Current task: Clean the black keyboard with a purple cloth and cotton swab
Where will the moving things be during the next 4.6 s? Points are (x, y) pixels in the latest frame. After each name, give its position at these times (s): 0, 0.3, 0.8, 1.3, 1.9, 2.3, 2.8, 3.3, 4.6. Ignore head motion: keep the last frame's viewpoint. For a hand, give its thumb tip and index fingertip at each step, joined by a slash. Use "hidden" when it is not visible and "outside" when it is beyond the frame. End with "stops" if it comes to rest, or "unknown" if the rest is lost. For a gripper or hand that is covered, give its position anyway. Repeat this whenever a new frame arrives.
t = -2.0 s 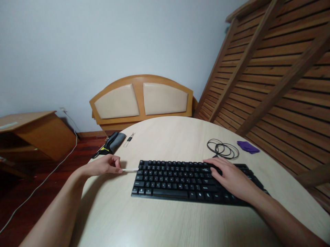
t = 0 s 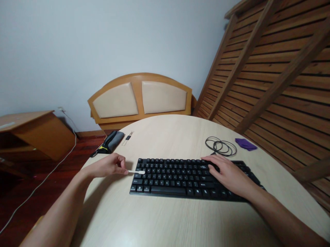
white cotton swab: (135, 172) (139, 172) (140, 170) (147, 172) (158, 172) (163, 173) (168, 174) (168, 173) (182, 173)
left hand: (129, 172)/(121, 173) (133, 173)/(126, 173) (129, 170)/(129, 174) (137, 169)/(137, 173) (148, 171)/(147, 175) (152, 171)/(152, 175) (155, 172)/(158, 175) (154, 172)/(159, 174) (161, 175)/(174, 174)
right hand: (208, 164)/(201, 160) (208, 164)/(201, 159) (208, 164)/(201, 160) (208, 165)/(201, 160) (208, 164)/(201, 160) (208, 164)/(201, 160) (218, 166)/(213, 160) (215, 165)/(208, 160) (219, 159)/(216, 160)

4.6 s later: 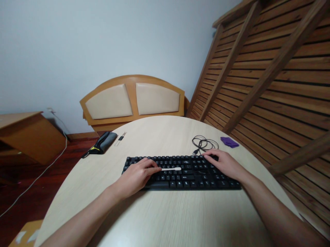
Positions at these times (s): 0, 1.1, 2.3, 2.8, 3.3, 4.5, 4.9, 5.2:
white cotton swab: (170, 169) (192, 170) (211, 170) (214, 171) (223, 176) (203, 176) (196, 175) (187, 175)
black wired keyboard: (179, 172) (176, 172) (172, 173) stops
left hand: (150, 172)/(163, 170) (172, 171)/(184, 171) (192, 172)/(203, 171) (195, 175)/(207, 173) (205, 181)/(212, 178) (183, 178)/(194, 176) (174, 177)/(188, 174) (164, 177)/(179, 174)
right hand: (203, 155)/(202, 157) (214, 156)/(212, 157) stops

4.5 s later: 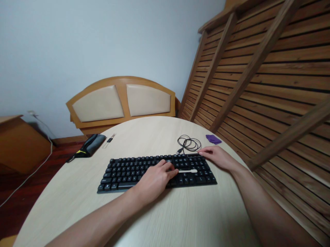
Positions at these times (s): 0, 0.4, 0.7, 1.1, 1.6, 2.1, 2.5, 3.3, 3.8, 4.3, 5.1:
white cotton swab: (187, 172) (180, 171) (173, 171) (162, 172) (161, 173) (145, 173) (139, 172) (133, 172) (126, 172) (117, 171) (108, 172)
black wired keyboard: (159, 172) (159, 172) (159, 172) (159, 172) (159, 172) (164, 171) (168, 170) (167, 170) (167, 169) stops
left hand: (169, 175)/(179, 172) (160, 174)/(173, 170) (151, 175)/(165, 171) (138, 176)/(155, 173) (138, 177)/(154, 173) (125, 175)/(139, 174) (120, 172)/(132, 173) (121, 171)/(122, 177) (116, 171)/(113, 179) (108, 170)/(105, 176) (100, 173)/(97, 176)
right hand: (197, 153)/(196, 155) (197, 153)/(196, 155) (197, 153)/(196, 155) (196, 152)/(195, 153) (185, 161)/(182, 154) (188, 159)/(185, 154) (191, 157)/(187, 153) (179, 163)/(175, 153) (180, 162)/(176, 154) (182, 161)/(179, 153) (182, 161)/(179, 153)

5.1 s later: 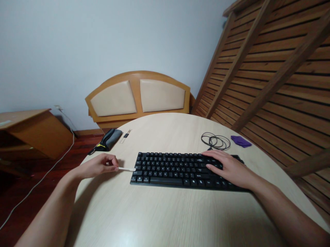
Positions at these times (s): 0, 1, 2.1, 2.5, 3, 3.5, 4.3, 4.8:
white cotton swab: (126, 169) (134, 169) (144, 169) (153, 170) (162, 171) (167, 172) (134, 169) (123, 173)
left hand: (120, 169)/(116, 171) (129, 166)/(124, 169) (137, 167)/(133, 170) (143, 169)/(141, 172) (153, 172)/(152, 174) (153, 173)/(157, 174) (125, 169)/(123, 172) (117, 173)/(111, 176)

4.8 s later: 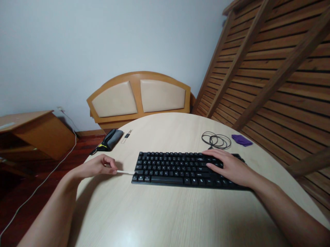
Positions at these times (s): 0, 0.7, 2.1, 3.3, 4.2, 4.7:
white cotton swab: (125, 172) (124, 173) (143, 174) (157, 175) (162, 173) (167, 174)
black wired keyboard: (192, 169) (192, 169) (192, 169) (192, 169) (184, 168) (181, 168)
left hand: (119, 173)/(113, 176) (119, 173)/(113, 176) (137, 173)/(129, 174) (146, 172)/(144, 177) (151, 173)/(150, 176) (154, 174)/(154, 177)
right hand: (207, 164)/(201, 154) (207, 164)/(201, 155) (207, 164)/(202, 155) (221, 156)/(218, 149) (221, 152)/(219, 152) (219, 152)/(216, 153)

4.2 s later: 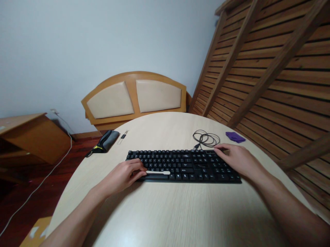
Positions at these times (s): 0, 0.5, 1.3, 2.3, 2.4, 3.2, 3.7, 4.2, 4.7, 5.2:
white cotton swab: (158, 172) (162, 173) (168, 175) (178, 176) (180, 176) (188, 175) (199, 176) (207, 177) (210, 186) (211, 185)
black wired keyboard: (179, 166) (176, 166) (167, 168) (164, 169) stops
left hand: (146, 172)/(146, 175) (150, 173)/(150, 176) (157, 176)/(158, 177) (166, 177)/(167, 178) (168, 177)/(169, 177) (175, 176)/(176, 176) (186, 177)/(187, 177) (193, 180)/(196, 179) (193, 187)/(198, 185) (193, 185)/(197, 183)
right hand: (215, 149)/(213, 149) (213, 149)/(211, 150) (206, 153)/(203, 153) stops

